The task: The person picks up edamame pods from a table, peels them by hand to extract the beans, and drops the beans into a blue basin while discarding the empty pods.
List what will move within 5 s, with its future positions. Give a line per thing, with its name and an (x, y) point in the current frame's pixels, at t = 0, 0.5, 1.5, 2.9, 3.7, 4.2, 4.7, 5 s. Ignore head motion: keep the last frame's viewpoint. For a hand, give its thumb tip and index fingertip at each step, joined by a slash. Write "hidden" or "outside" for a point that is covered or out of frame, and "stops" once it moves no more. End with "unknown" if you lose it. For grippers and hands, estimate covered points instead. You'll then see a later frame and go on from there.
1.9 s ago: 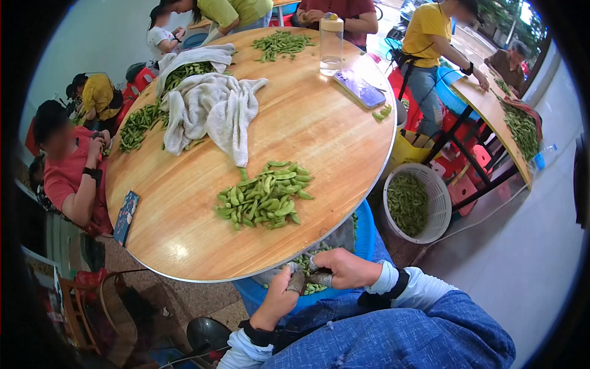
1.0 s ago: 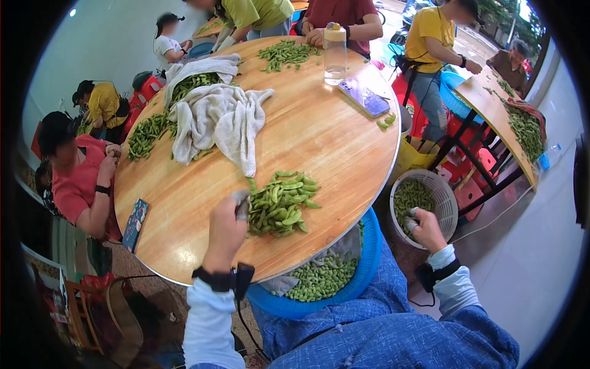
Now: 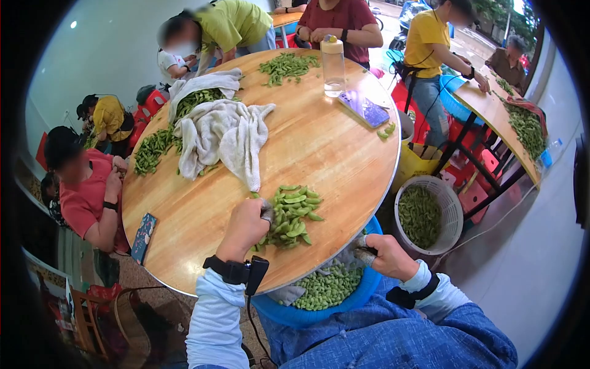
green edamame pod: hidden hidden (291, 249) (301, 271) (310, 272) stops
left hand: (267, 214)/(267, 211) (262, 222)/(262, 215) (286, 261)/(281, 245) (294, 277)/(304, 280) (309, 283)/(311, 280) (310, 282)/(313, 283) (313, 285)/(306, 274) (309, 281)/(310, 280)
right hand: (359, 254)/(356, 248) (343, 261)/(337, 253) (307, 260)/(301, 249) (315, 267)/(311, 262) (319, 273)/(311, 275) (319, 274)/(312, 275) (318, 276)/(312, 277) (316, 279)/(310, 280)

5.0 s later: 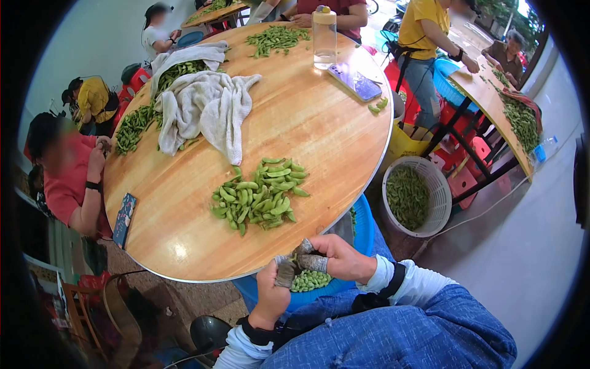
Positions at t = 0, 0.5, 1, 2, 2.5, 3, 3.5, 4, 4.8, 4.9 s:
green edamame pod: hidden hidden hidden hidden (297, 234) (299, 257) (302, 258) (299, 257) (304, 259) (302, 261)
left hand: (293, 263)/(295, 262) (292, 271)/(296, 261) (304, 270)/(298, 253) (244, 188)/(250, 179) (295, 239)/(285, 226) (284, 243)/(304, 256) (305, 269)/(297, 265) (305, 270)/(300, 259) (295, 274)/(292, 273) (306, 271)/(299, 267)
right hand: (301, 261)/(294, 262) (317, 271)/(308, 262) (308, 257)/(305, 258) (378, 216)/(374, 209) (298, 255)/(288, 241) (309, 247)/(300, 235) (310, 252)/(301, 250) (313, 251)/(303, 248) (310, 255)/(302, 255) (311, 256)/(301, 256)

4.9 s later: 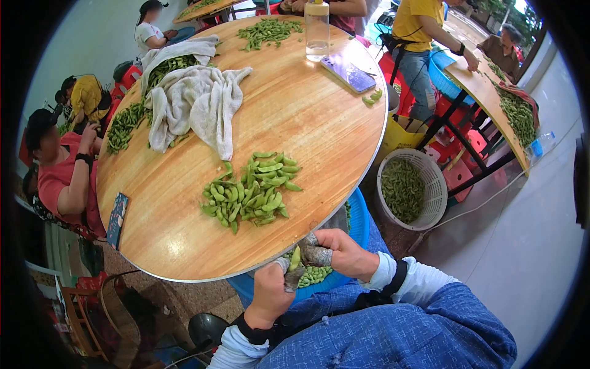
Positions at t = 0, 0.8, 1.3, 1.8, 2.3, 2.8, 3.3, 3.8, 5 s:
green edamame pod: hidden hidden hidden hidden (280, 216) hidden hidden hidden (314, 258)
left hand: (300, 268)/(293, 264) (293, 269)/(293, 262) (298, 272)/(300, 253) (279, 212)/(278, 199) (278, 225)/(269, 215) (273, 235)/(271, 219) (262, 241)/(262, 233) (308, 275)/(322, 266) (308, 268)/(309, 259)
right hand: (304, 253)/(294, 254) (303, 265)/(291, 262) (309, 263)/(302, 259) (388, 204)/(385, 196) (294, 218)/(282, 215) (284, 226)/(273, 216) (324, 205)/(319, 200) (352, 243)/(342, 237) (321, 257)/(308, 254)

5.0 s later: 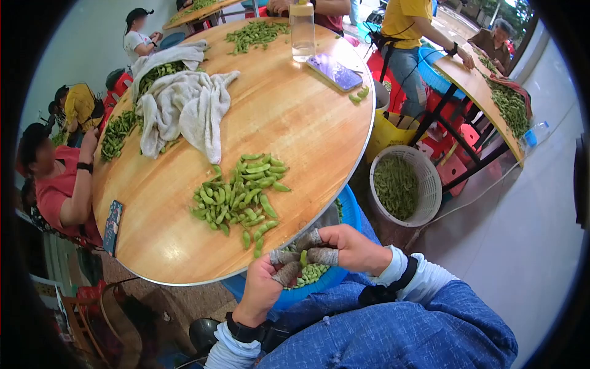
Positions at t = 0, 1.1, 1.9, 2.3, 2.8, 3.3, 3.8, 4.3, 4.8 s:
green edamame pod: (303, 257) (281, 259) (283, 257) (284, 257) (291, 261) (292, 260) (280, 262) (285, 261) (285, 272)
left hand: (298, 267)/(298, 259) (287, 266)/(277, 248) (293, 267)/(295, 251) (286, 267)/(281, 254) (276, 279)/(272, 277) (277, 279)/(274, 277) (283, 271)/(287, 263) (291, 269)/(284, 263) (273, 257)/(286, 264)
right hand: (309, 256)/(297, 253) (288, 256)/(274, 252) (289, 254)/(282, 251) (301, 252)/(289, 250) (299, 258)/(284, 254) (300, 257)/(290, 258) (293, 257)/(284, 258) (291, 262)/(282, 261) (299, 274)/(292, 266)

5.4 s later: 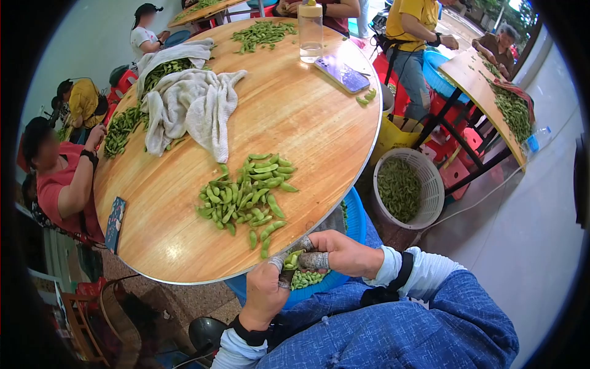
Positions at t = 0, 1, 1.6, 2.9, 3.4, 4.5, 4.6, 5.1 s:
green edamame pod: (272, 228) (272, 228) (272, 228) (270, 222) (292, 255) (288, 253) (288, 255) (295, 258)
left hand: (292, 268)/(285, 260) (285, 264)/(292, 262) (289, 261)/(296, 256) (270, 224)/(272, 211) (285, 262)/(282, 237) (274, 254)/(290, 265) (272, 253)/(288, 268) (295, 266)/(295, 265)
right hand: (300, 261)/(290, 261) (298, 269)/(292, 262) (304, 265)/(301, 258) (315, 234)/(304, 225) (305, 255)/(295, 259) (304, 253)/(290, 250) (302, 254)/(290, 251) (301, 261)/(290, 259)

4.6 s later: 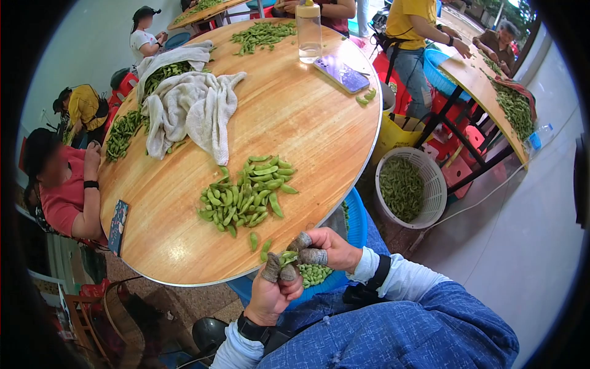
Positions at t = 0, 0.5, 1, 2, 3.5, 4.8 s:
green edamame pod: (265, 249) (265, 249) (265, 249) (265, 249) (282, 255) (283, 255)
left hand: (272, 255)/(288, 270) (295, 267)/(295, 266) (290, 270)/(299, 267) (293, 270)/(288, 258) (282, 260)/(279, 259) (288, 262)/(289, 259)
right hand: (301, 256)/(290, 253) (300, 263)/(290, 261) (301, 267)/(292, 263) (308, 273)/(307, 267) (307, 255)/(298, 252) (294, 258)/(283, 256)

